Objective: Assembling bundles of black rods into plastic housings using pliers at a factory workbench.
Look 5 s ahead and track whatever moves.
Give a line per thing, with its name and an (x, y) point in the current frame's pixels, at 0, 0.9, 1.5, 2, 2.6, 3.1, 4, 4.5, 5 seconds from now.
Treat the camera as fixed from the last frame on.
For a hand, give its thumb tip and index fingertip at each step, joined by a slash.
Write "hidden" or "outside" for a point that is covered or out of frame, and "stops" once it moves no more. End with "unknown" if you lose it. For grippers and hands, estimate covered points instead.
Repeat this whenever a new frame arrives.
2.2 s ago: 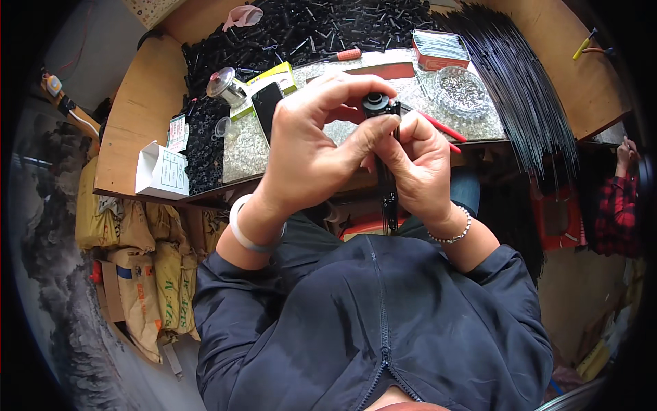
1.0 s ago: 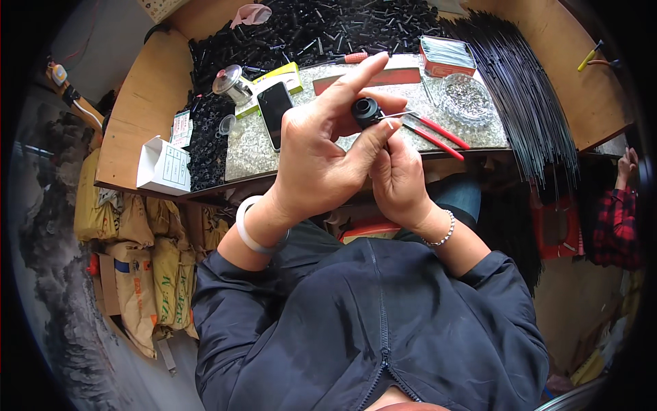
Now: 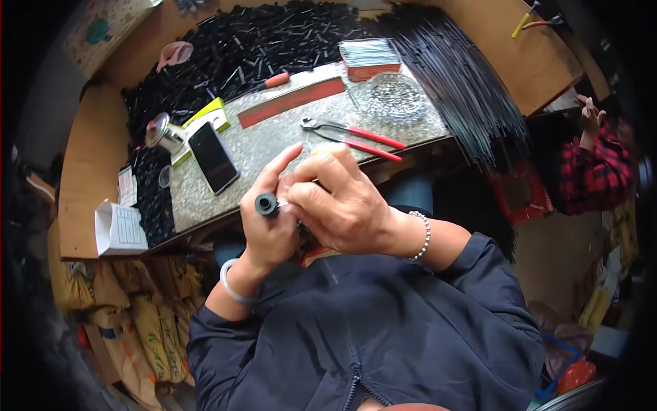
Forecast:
black rod bundle with round plastic housing: (269, 207) (244, 172) (250, 188) (255, 196) (262, 200) (267, 200) (263, 203) (280, 191) (284, 194)
red-handled pliers: (347, 137) (330, 164) (325, 212) (326, 219) (331, 207) (323, 210) (385, 92) (388, 93) (326, 265)
left hand: (291, 180)/(288, 147) (252, 147)/(262, 126) (264, 158)/(278, 138) (273, 167)/(287, 146) (282, 173)/(293, 151) (287, 174)/(298, 151) (286, 172)/(295, 150) (302, 165)/(311, 143) (311, 179)/(312, 143)
right hand: (296, 202)/(300, 190) (381, 179)/(368, 157) (388, 255)/(384, 239) (383, 258)/(369, 246) (380, 240)/(357, 200) (370, 234)/(335, 195) (406, 102)/(412, 94) (385, 108)/(387, 101) (304, 208)/(299, 184)

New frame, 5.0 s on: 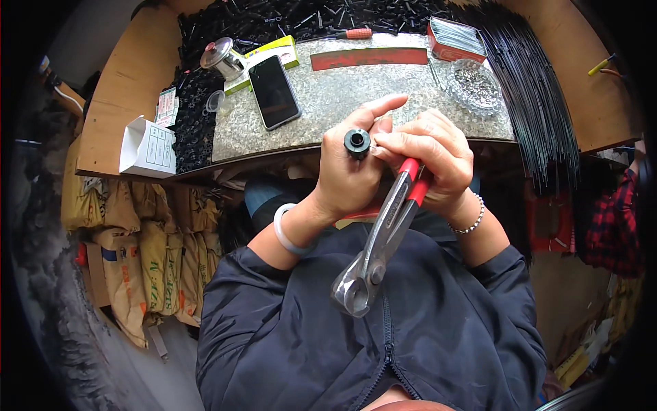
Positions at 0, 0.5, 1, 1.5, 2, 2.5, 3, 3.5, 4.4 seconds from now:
black rod bundle with round plastic housing: (357, 145) (359, 148) (354, 137) (333, 122) (331, 121) (329, 107) (381, 127) (201, 148) hidden
red-handled pliers: (388, 231) (386, 238) (409, 75) (405, 156) (410, 154) (413, 131) (435, 116) (416, 108) (435, 119)
left hand: (392, 137)/(400, 101) (388, 129)/(400, 106) (394, 130)/(398, 97) (370, 98)/(378, 74) (369, 95)/(383, 77) (369, 82)/(389, 74) (394, 148)/(387, 125) (231, 158)/(200, 139) (273, 241)/(266, 235)
right hand: (380, 164)/(385, 137) (377, 168)/(383, 142) (376, 134)/(380, 111) (444, 196)/(417, 163) (443, 189)/(445, 190) (455, 170)/(462, 163) (449, 131)/(444, 106) (431, 125)/(430, 102) (523, 113)/(532, 107)

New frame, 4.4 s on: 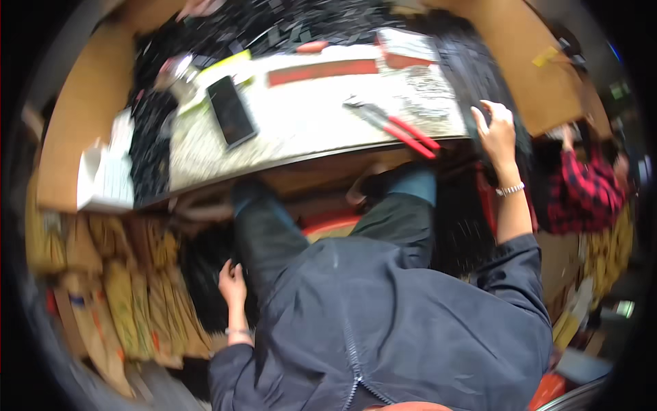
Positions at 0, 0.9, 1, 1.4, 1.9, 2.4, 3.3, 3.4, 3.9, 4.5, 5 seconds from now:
bundle of thin black hinged rods: hidden (487, 73) (494, 83) (519, 76) (541, 66) (409, 28) (378, 41) (385, 46) (410, 50) (313, 101) (330, 141)
left hand: (238, 266)/(229, 261) (315, 202)/(316, 189) (316, 201)/(317, 188) (328, 202)/(330, 189) (373, 188)/(380, 157) (428, 25)/outside (399, 44)/(400, 9) (410, 58)/(413, 27) (389, 112)/(398, 105) (319, 131)/(348, 68) (342, 163)/(375, 155)
right hand: (476, 110)/(484, 103) (495, 84)/(495, 87) (503, 86)/(501, 89) (539, 104)/(545, 113) (542, 93)/(535, 93) (478, 148)/(451, 112) (471, 157)/(428, 127) (473, 158)/(429, 129) (487, 169)/(467, 189) (359, 167)/(356, 168) (411, 124)/(412, 122)

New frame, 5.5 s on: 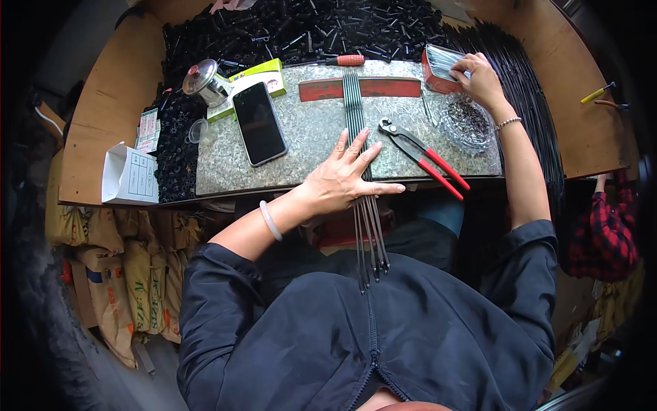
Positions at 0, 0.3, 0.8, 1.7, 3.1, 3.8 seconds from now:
thin silver wire: hidden (456, 60) (369, 75) (364, 77) (352, 77) (349, 76)
right hand: (453, 73)/(455, 71) (450, 55)/(450, 52) (378, 73)/(380, 71) (377, 73)/(378, 71) (366, 73)/(364, 70) (362, 73)/(363, 73)

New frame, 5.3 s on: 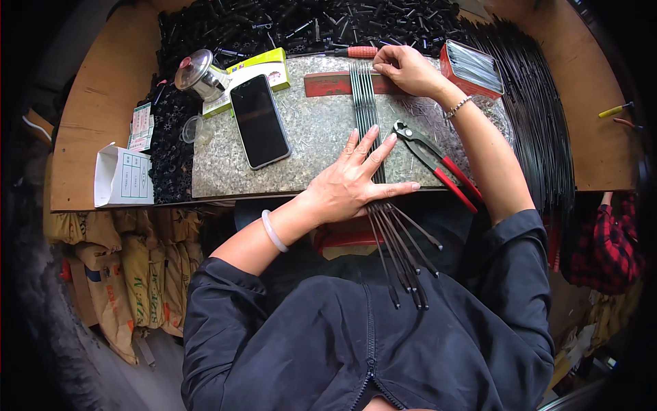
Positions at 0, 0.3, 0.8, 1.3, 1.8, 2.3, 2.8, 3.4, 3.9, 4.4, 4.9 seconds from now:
thin silver wire: hidden hidden hidden hidden hidden hidden (458, 46) (375, 69) (376, 69) (372, 70) (367, 68)
right hand: (377, 68)/(379, 66) (377, 67)/(380, 66) (374, 68)/(377, 66) (373, 68)/(373, 62) (377, 66)/(373, 59) (452, 52)/(454, 48) (456, 41)/(456, 37) (379, 63)/(383, 62) (382, 63)/(387, 62) (377, 63)/(382, 64) (373, 62)/(374, 63)

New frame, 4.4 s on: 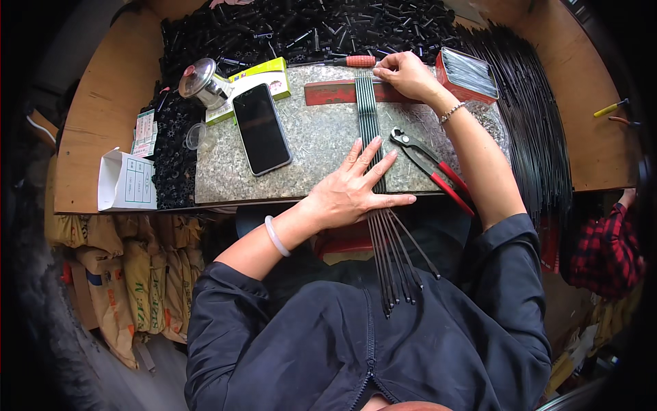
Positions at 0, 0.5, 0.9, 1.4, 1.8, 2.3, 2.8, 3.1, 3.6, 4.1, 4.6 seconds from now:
bundle of thin black hinged rods: (373, 177) (374, 175) (376, 174) (376, 173) (370, 145) (376, 175) (393, 180) (392, 185) stops
thin silver wire: hidden hidden hidden hidden hidden (471, 106) (457, 236) (451, 243) (447, 244) (441, 253) (443, 252)
left hand: (379, 199)/(416, 197) (378, 197)/(415, 196) (375, 198)/(418, 198) (375, 197)/(416, 197) (396, 229)/(415, 175) (416, 240)/(439, 206) (418, 237)/(431, 220) (423, 241)/(439, 223) (415, 237)/(428, 220) (427, 251)/(438, 227) (422, 252)/(440, 225)
right hand: (375, 72)/(379, 72) (371, 71)/(372, 71) (371, 71)/(368, 68) (368, 62)/(366, 56) (463, 74)/(465, 71) (479, 115)/(480, 108) (476, 239)/(482, 241) (472, 242)/(477, 245) (465, 246)/(468, 245) (458, 251)/(458, 251) (461, 255)/(463, 255)

